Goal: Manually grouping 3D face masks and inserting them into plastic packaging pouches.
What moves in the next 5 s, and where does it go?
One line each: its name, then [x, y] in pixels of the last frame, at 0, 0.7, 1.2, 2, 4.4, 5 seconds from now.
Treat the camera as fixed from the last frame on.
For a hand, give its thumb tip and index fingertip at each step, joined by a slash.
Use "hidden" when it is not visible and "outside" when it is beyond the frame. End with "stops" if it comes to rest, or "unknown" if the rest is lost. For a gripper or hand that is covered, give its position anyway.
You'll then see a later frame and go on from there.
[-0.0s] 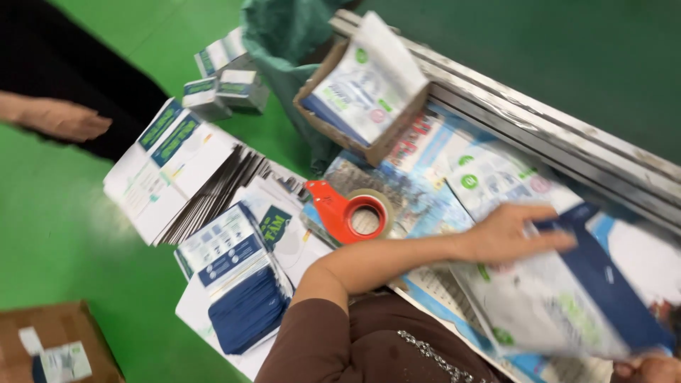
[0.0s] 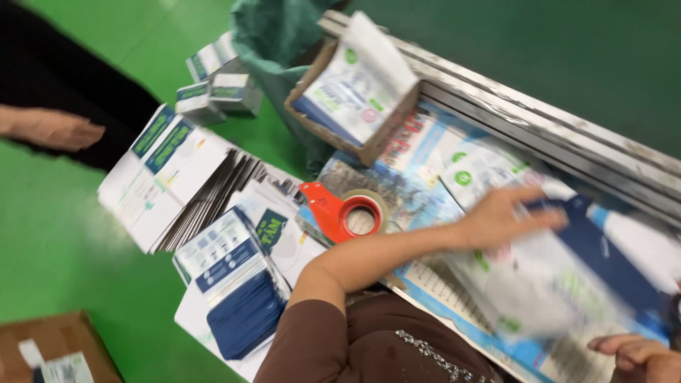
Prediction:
white and blue mask pouch: [553, 274] outside outside outside hidden hidden
left hand: [554, 215]/[553, 203] [563, 276]/[563, 272] [548, 307]/[551, 302] [549, 305]/[551, 301] [544, 287]/[545, 280] [495, 274]/[499, 245]
right hand: [665, 355]/[653, 349] [623, 349]/[631, 345] outside outside unknown

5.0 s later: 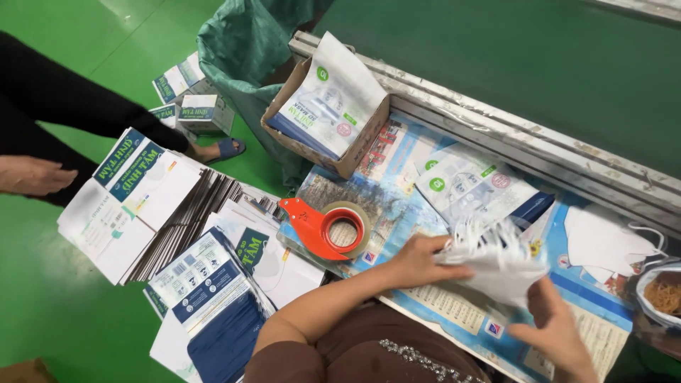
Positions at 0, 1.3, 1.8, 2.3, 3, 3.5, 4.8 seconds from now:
white and blue mask pouch: [479, 191] [479, 191] [479, 191] [479, 191] [482, 180] [471, 191] [495, 205]
bunch of white face masks: [495, 264] hidden hidden hidden [566, 269] [552, 264] [558, 298]
left hand: [466, 282]/[468, 253] [447, 288]/[462, 270] unknown

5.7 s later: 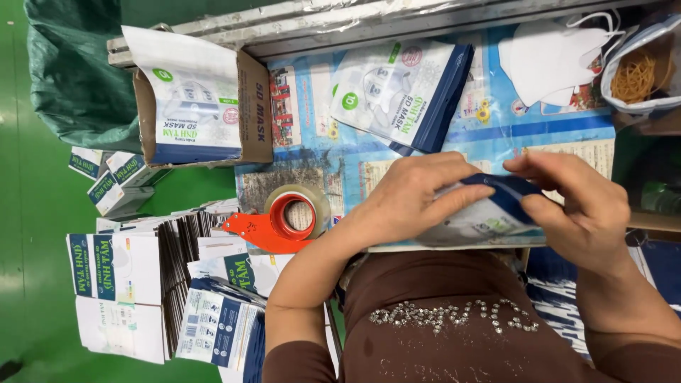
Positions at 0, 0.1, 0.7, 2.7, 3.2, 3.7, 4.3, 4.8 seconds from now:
white and blue mask pouch: [479, 213] [486, 210] [449, 197] outside stops
left hand: [485, 197]/[483, 179] [486, 195]/[481, 183] [458, 162]/[446, 158] [475, 176]/[476, 169] [474, 176]/[476, 171] [467, 176]/[469, 170] [454, 174]/[455, 170] [455, 180]/[455, 174]
right hand: [527, 185]/[523, 167] [514, 189]/[513, 175] [520, 214]/[525, 217] unknown

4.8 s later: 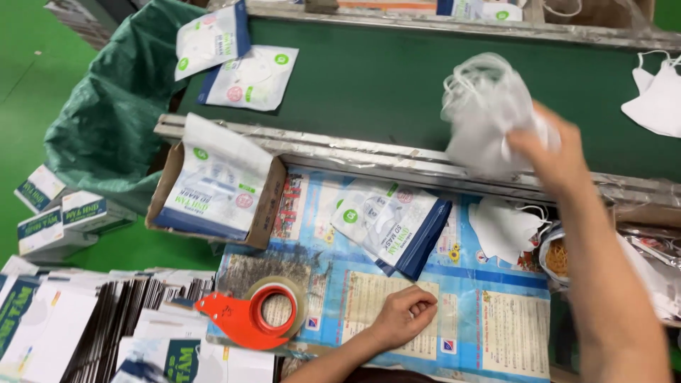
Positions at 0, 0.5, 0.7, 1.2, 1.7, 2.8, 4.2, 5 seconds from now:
white and blue mask pouch: [388, 223] [388, 223] [388, 223] [388, 223] [388, 223] [385, 221] [413, 275] [460, 362]
bunch of white face masks: [492, 117] [417, 315] [410, 323] [423, 312] [429, 364] [501, 273] [463, 330] hidden
left hand: [433, 308]/[433, 303] [402, 328]/[401, 310] [394, 328]/[401, 312] [404, 345]/[399, 315] [418, 362]/[428, 338] [420, 254]/[421, 247] [465, 340]/[452, 314] [494, 356]/[496, 343]
right hand: [515, 140]/[515, 110] [436, 364]/[446, 287] [416, 346]/[424, 296] [428, 342]/[437, 305] [430, 355]/[435, 313] [462, 288]/[465, 267] [451, 322]/[459, 287] [506, 356]/[508, 335]

